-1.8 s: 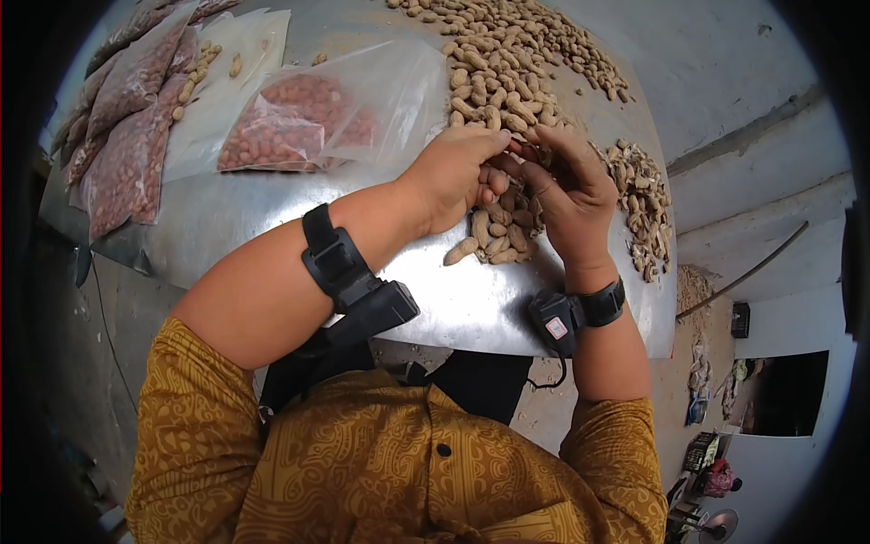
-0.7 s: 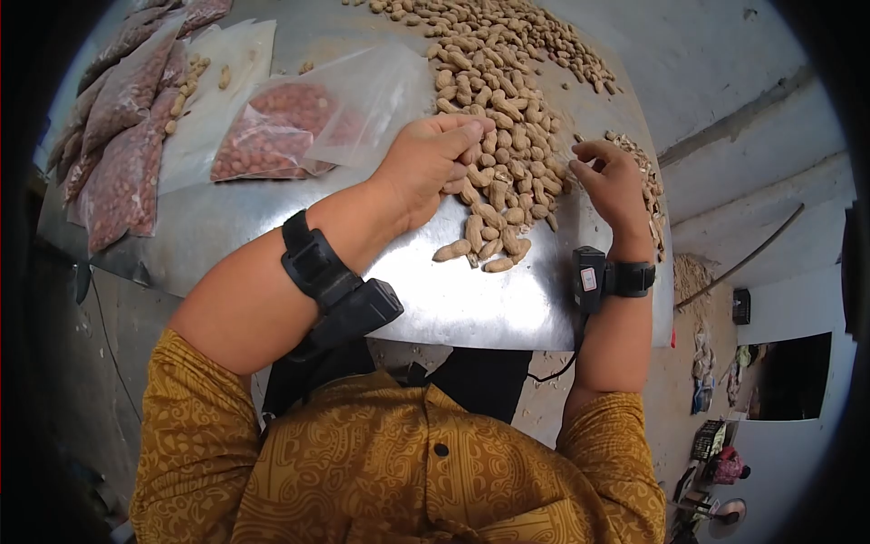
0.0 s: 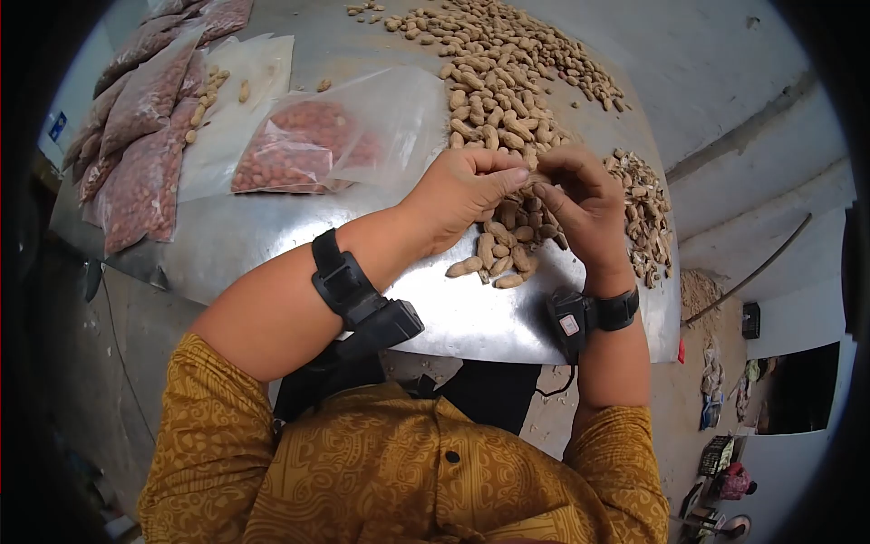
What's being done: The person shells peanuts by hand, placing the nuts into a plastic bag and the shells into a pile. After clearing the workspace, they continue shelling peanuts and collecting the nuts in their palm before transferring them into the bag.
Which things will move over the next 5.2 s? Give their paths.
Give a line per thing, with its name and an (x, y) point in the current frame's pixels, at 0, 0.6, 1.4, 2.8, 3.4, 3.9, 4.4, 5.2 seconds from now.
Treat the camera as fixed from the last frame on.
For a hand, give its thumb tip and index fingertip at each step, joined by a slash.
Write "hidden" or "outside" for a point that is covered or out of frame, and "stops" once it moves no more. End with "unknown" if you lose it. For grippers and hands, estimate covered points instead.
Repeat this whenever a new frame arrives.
peanut pod: (536, 178) (537, 177) (523, 169) (514, 169) (519, 163) (610, 164) hidden hidden
left hand: (524, 170)/(526, 169) (539, 181)/(540, 157) (530, 179)/(527, 170) (502, 158)/(512, 167) (500, 157)/(509, 173) (485, 137)/(497, 150) (497, 146)/(502, 151) (523, 176)/(518, 160)
right hand: (540, 187)/(544, 160) (540, 171)/(529, 158) (526, 178)/(521, 156) (521, 185)/(528, 155) (533, 172)/(544, 150) (597, 158)/(599, 142) (535, 172)/(534, 162) (526, 184)/(532, 166)

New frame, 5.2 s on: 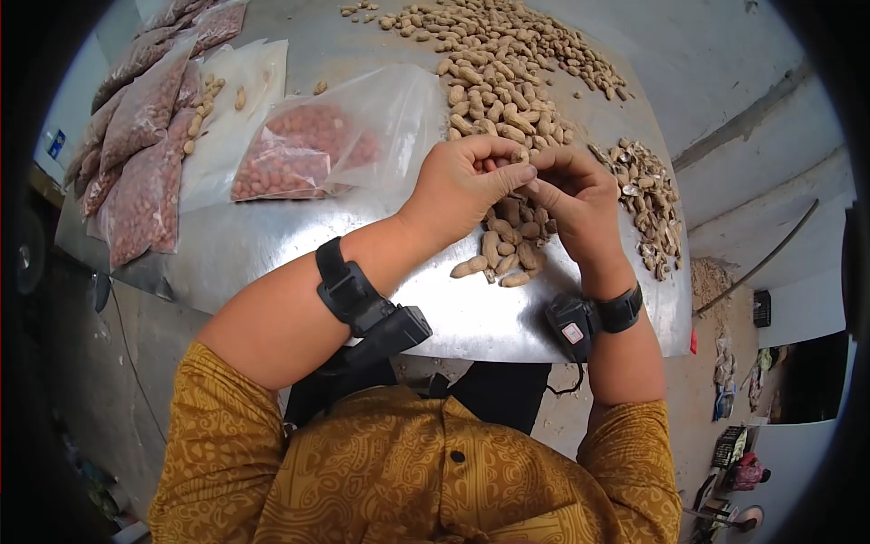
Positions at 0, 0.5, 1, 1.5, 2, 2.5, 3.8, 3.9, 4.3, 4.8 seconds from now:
peanut pod: (525, 158) (530, 169) (532, 163) (533, 164) (531, 159) (531, 158) (579, 149) (568, 148) (561, 143) (554, 147)
left hand: (525, 172)/(519, 155) (531, 173)/(529, 180) (528, 162)/(522, 175) (528, 176)/(525, 162) (526, 167)/(528, 147) (524, 167)/(529, 145) (506, 149)/(510, 134) (505, 144)/(511, 136) (493, 134)/(503, 134) (488, 135)/(501, 141)
right hand: (528, 180)/(534, 160) (524, 186)/(511, 150) (533, 174)/(532, 160) (542, 171)/(538, 154) (545, 179)/(553, 153) (544, 177)/(546, 154) (588, 157)/(574, 157) (577, 154)/(559, 144) (572, 157)/(555, 134) (572, 150)/(545, 145)

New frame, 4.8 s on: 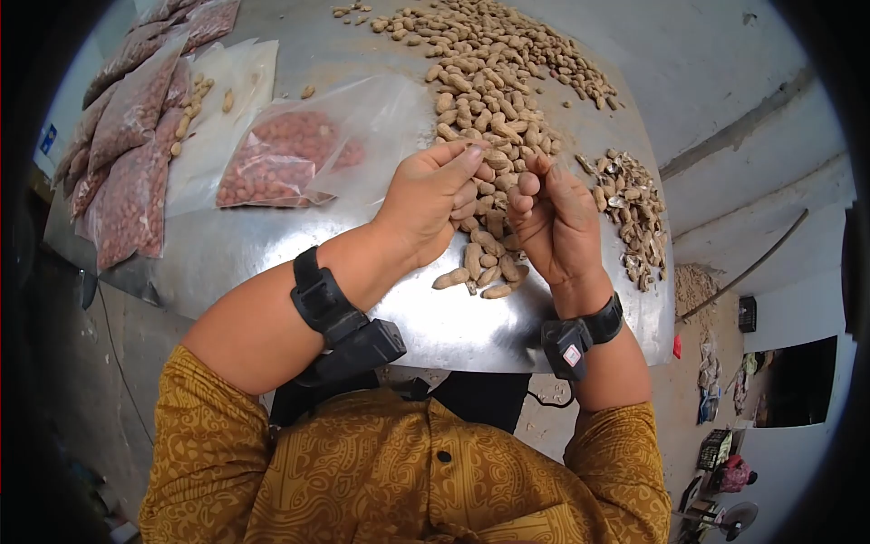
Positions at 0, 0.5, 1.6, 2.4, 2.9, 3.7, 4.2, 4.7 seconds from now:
peanut pod: (540, 163) (495, 184) (516, 178) (512, 170) (508, 166) (501, 180) (601, 160) hidden
left hand: (474, 148)/(487, 155) (481, 160)/(495, 177) (509, 189)/(513, 177) (506, 177)/(516, 180) (507, 175)/(521, 176) (484, 172)/(492, 187) (491, 168)/(518, 182) (464, 147)/(508, 183)
right hand: (558, 166)/(531, 161) (509, 193)/(513, 182) (522, 194)/(514, 164) (525, 184)/(523, 173) (524, 184)/(525, 166) (515, 194)/(518, 176) (608, 160)/(608, 149) (501, 203)/(488, 179)

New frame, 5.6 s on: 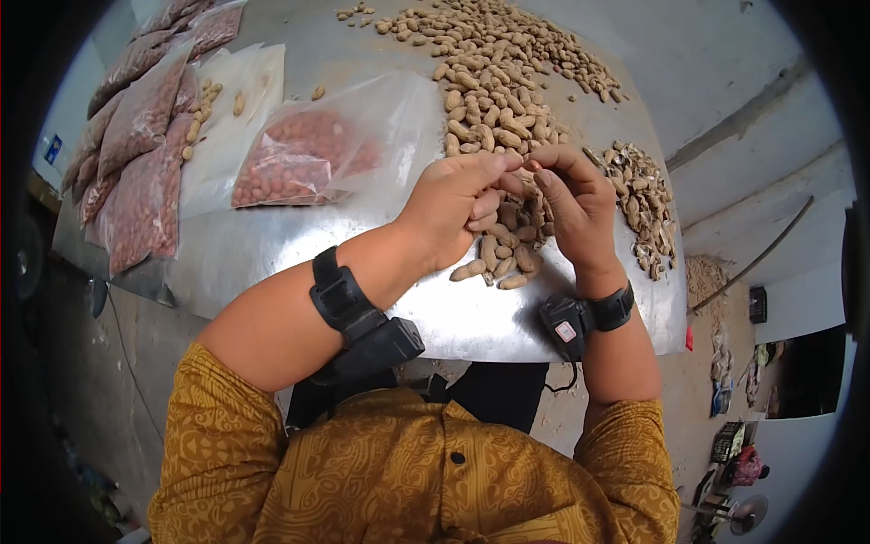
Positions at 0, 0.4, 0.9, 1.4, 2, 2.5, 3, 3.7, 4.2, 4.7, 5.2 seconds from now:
peanut pod: hidden hidden hidden hidden hidden hidden (511, 225) (521, 157) (515, 158) (531, 151) (543, 152)
left hand: (496, 154)/(520, 168) (518, 171)/(520, 173) (493, 132)/(499, 159) (572, 256)/(564, 237) (471, 251)/(457, 269) (454, 298)/(469, 269) (499, 240)/(498, 224) (522, 167)/(523, 144) (517, 164)/(518, 156) (527, 162)/(526, 154) (522, 174)/(539, 149)
right hand: (536, 176)/(532, 164) (531, 185)/(527, 174) (537, 181)/(525, 172) (556, 214)/(528, 189) (460, 52)/(410, 85) (526, 215)/(522, 196) (527, 238)/(514, 221) (536, 166)/(530, 151) (523, 171)/(512, 162) (547, 156)/(529, 165) (552, 159)/(540, 169)

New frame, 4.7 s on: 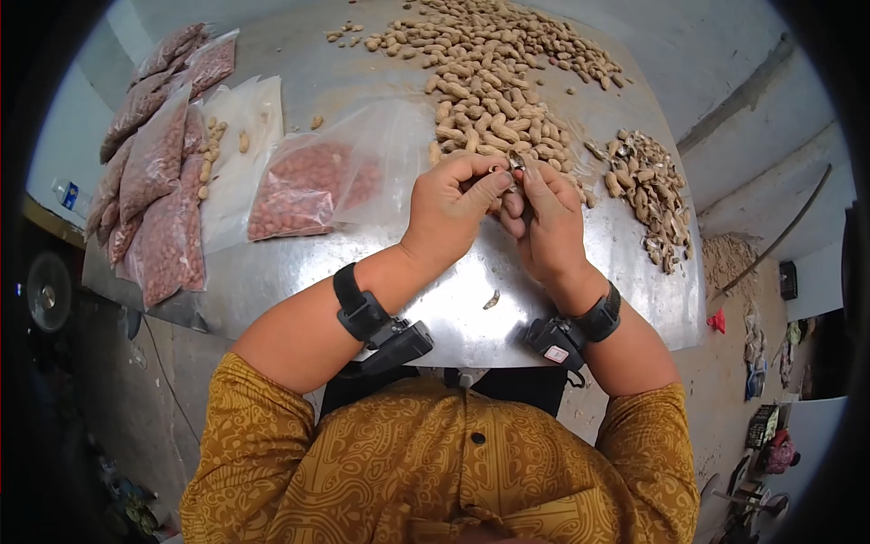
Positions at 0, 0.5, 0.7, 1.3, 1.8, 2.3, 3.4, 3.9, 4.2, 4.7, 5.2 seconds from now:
peanut pod: hidden hidden hidden hidden (559, 177) (506, 178) (507, 181) (509, 171) (511, 174) (507, 174) (489, 197)
handful of red peanut kernels: hidden (522, 196) (514, 198) (491, 205) (473, 210) hidden hidden hidden hidden hidden hidden
left hand: (508, 178)/(510, 168) (506, 190)/(520, 163) (504, 190)/(509, 162) (491, 168)/(533, 194) (480, 168)/(503, 187) (511, 187)/(514, 176) (505, 173)/(510, 191) (499, 167)/(504, 185) (491, 163)/(509, 158) (485, 164)/(498, 177) (483, 177)/(490, 190)
right hand: (531, 167)/(514, 178) (539, 168)/(526, 181) (516, 172)/(511, 180) (594, 139)/(552, 130) (567, 180)/(565, 170) (515, 191)/(515, 173) (504, 191)/(492, 169) (518, 183)/(517, 180) (532, 169)/(522, 165) (517, 181)/(514, 166) (496, 211)/(497, 186)

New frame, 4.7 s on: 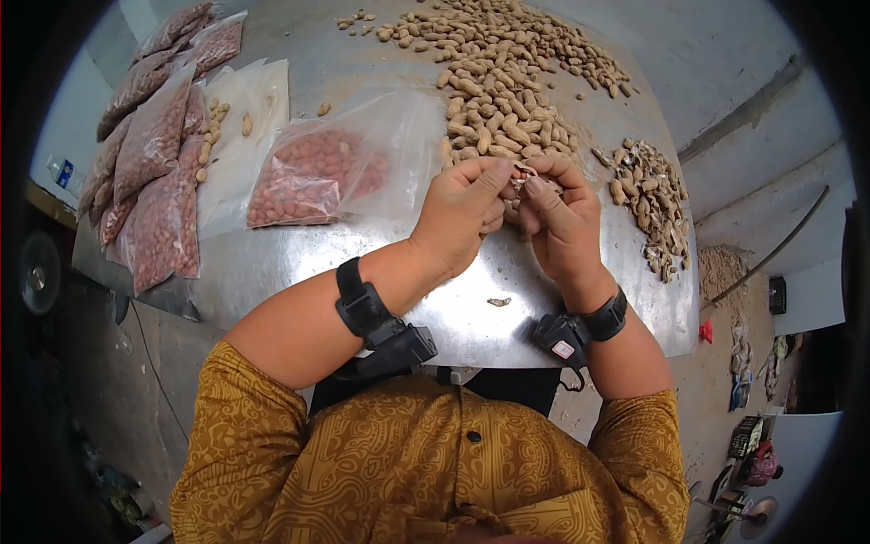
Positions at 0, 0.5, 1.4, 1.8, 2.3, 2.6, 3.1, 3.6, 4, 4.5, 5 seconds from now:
peanut pod: (525, 175) (504, 197) (524, 170) hidden hidden hidden hidden hidden hidden hidden hidden
peanut pod: hidden hidden hidden hidden (568, 188) (565, 178) (521, 183) (520, 174) (522, 171) (524, 171) (516, 176)
left hand: (504, 163)/(515, 177) (497, 176)/(504, 190) (480, 152)/(512, 170) (478, 153)/(510, 172) (483, 158)/(511, 173) (511, 177)/(518, 171) (526, 190)/(530, 175) (520, 182)/(516, 178) (515, 178)/(516, 177) (500, 163)/(521, 170) (503, 179)/(508, 186)
right hand: (535, 183)/(531, 168) (511, 212)/(515, 187) (537, 180)/(526, 160) (660, 157)/(671, 142) (574, 197)/(573, 183) (577, 183)/(572, 168) (529, 195)/(519, 191) (525, 190)/(512, 196) (529, 184)/(514, 196) (532, 180)/(522, 166) (529, 189)/(529, 166)

